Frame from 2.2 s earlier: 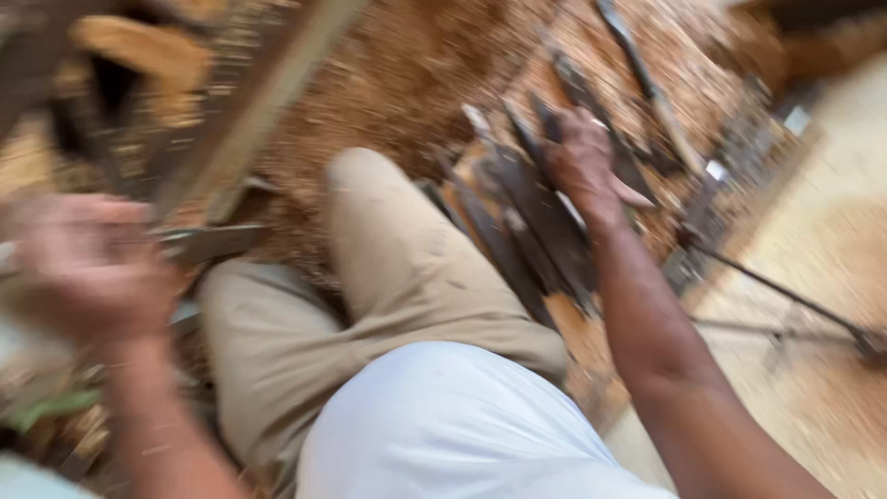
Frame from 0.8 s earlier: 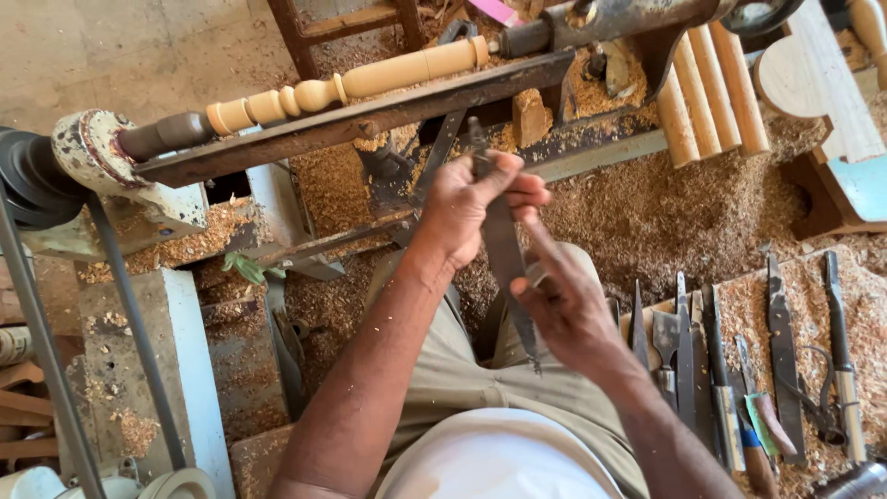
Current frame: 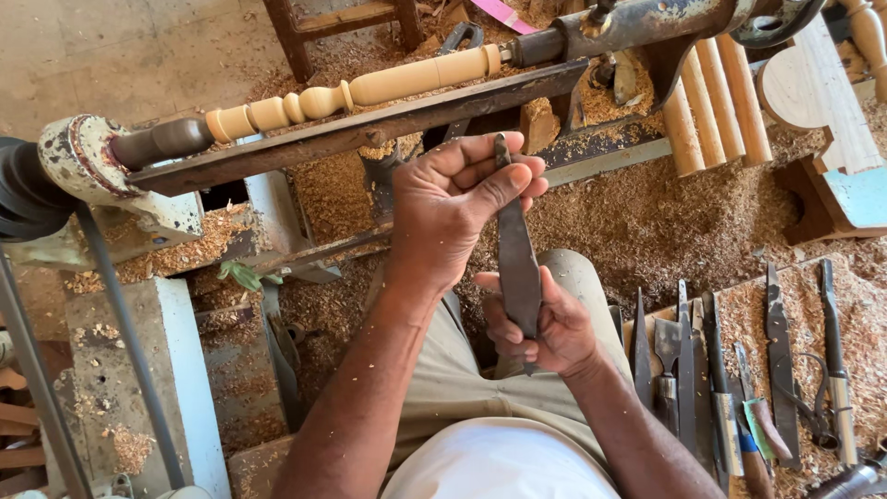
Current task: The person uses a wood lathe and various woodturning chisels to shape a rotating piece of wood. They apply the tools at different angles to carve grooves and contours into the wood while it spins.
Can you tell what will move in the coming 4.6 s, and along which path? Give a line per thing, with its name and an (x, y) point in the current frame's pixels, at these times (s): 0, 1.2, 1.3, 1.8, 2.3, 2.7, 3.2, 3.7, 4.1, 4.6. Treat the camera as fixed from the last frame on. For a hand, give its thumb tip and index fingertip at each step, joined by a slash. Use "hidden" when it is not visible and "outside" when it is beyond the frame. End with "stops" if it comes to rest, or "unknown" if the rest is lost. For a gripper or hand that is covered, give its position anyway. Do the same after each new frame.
flat dark steel turning chisel: (517, 256) (467, 198) (475, 194) (489, 195) (442, 209) (436, 206) (467, 198) (502, 191) (496, 187) (461, 196)
left hand: (521, 170)/(520, 135) (439, 85)/(467, 105) (436, 84)/(468, 104) (430, 98)/(464, 115) (435, 92)/(464, 122) (430, 89)/(459, 121) (432, 93)/(465, 113) (448, 91)/(476, 105) (438, 91)/(467, 103) (460, 88)/(480, 112)
right hand: (548, 273)/(482, 275) (464, 215)/(481, 165) (474, 212)/(485, 162) (493, 213)/(493, 165) (434, 230)/(457, 179) (427, 227)/(453, 178) (469, 221)/(478, 169) (502, 206)/(501, 158) (498, 202)/(495, 155) (451, 217)/(475, 166)

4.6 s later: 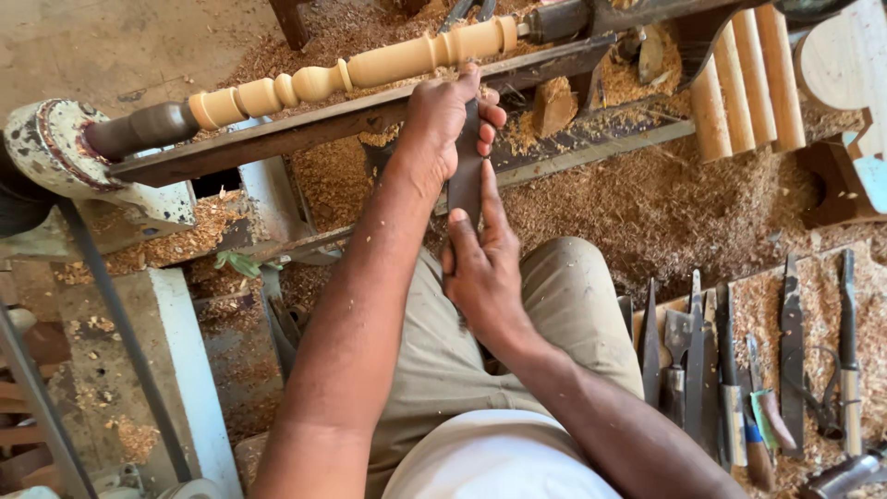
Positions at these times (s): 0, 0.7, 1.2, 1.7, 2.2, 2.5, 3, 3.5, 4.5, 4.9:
flat dark steel turning chisel: (464, 191) (511, 183) (510, 181) (457, 189) (512, 179) (522, 172) (508, 180) (456, 191) (536, 165) (490, 191)
left hand: (469, 67)/(490, 95) (439, 72)/(477, 90) (438, 71)/(470, 88) (461, 65)/(485, 99) (451, 69)/(481, 86) (447, 70)/(482, 85) (455, 67)/(486, 86) (469, 67)/(486, 99) (459, 72)/(484, 80) (473, 72)/(500, 96)
right hand: (453, 218)/(482, 160) (516, 205)/(511, 148) (515, 200)/(508, 142) (447, 216)/(478, 159) (522, 201)/(518, 142) (537, 191)/(524, 136) (519, 203)/(520, 144) (447, 219)/(480, 163) (551, 185)/(535, 130) (493, 222)/(512, 164)

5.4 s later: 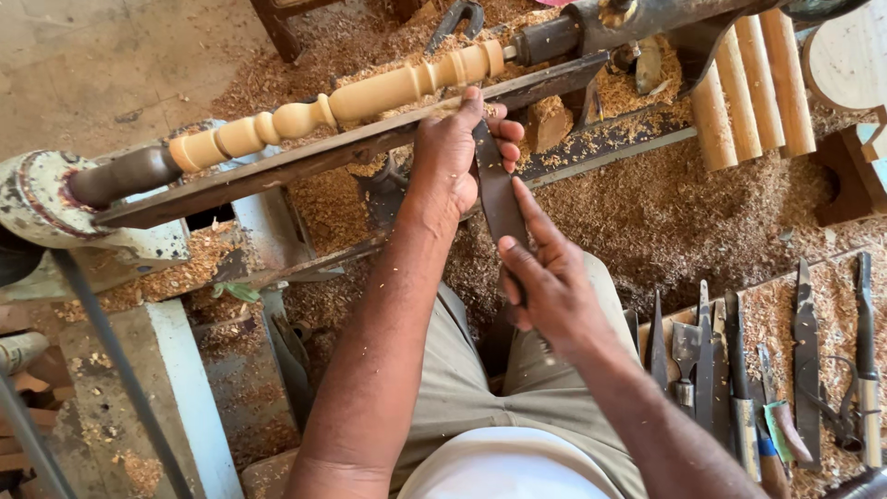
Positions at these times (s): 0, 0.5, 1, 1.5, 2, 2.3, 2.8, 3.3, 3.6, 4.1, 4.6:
flat dark steel turning chisel: (502, 208) (531, 189) (485, 221) (508, 212) (532, 187) (510, 199) (508, 207) (528, 188) (536, 178) (492, 223) (483, 228)
left hand: (471, 90)/(498, 108) (456, 90)/(484, 100) (486, 93)/(505, 117) (460, 98)/(490, 112) (450, 95)/(479, 98) (456, 96)/(483, 102) (449, 104)/(472, 102) (438, 102)/(469, 104) (433, 106)/(470, 104) (440, 117)/(467, 126) (429, 115)/(457, 125)
right hand: (502, 246)/(518, 184) (543, 214)/(530, 157) (477, 252)/(508, 190) (510, 242)/(515, 179) (547, 212)/(530, 154) (524, 235)/(525, 174) (514, 236)/(514, 174) (544, 213)/(524, 154) (556, 201)/(528, 150) (500, 259)/(504, 196) (486, 266)/(494, 204)

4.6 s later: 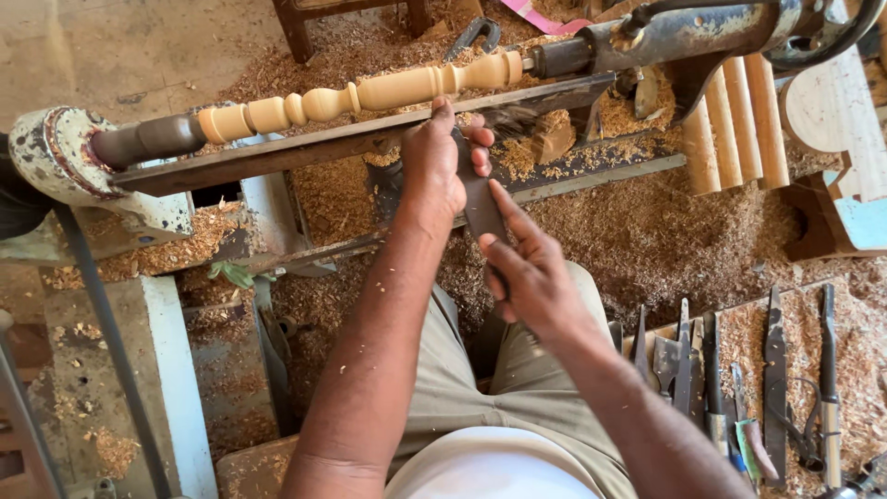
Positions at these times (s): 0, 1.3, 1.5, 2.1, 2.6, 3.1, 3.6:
flat dark steel turning chisel: (482, 211) (447, 205) (444, 204) (458, 198) (481, 192) (443, 211) (441, 210)
right hand: (484, 242)/(496, 186) (436, 231)/(464, 175) (432, 229)/(462, 175) (452, 228)/(474, 171) (485, 212)/(485, 160) (431, 234)/(457, 180) (426, 236)/(458, 183)

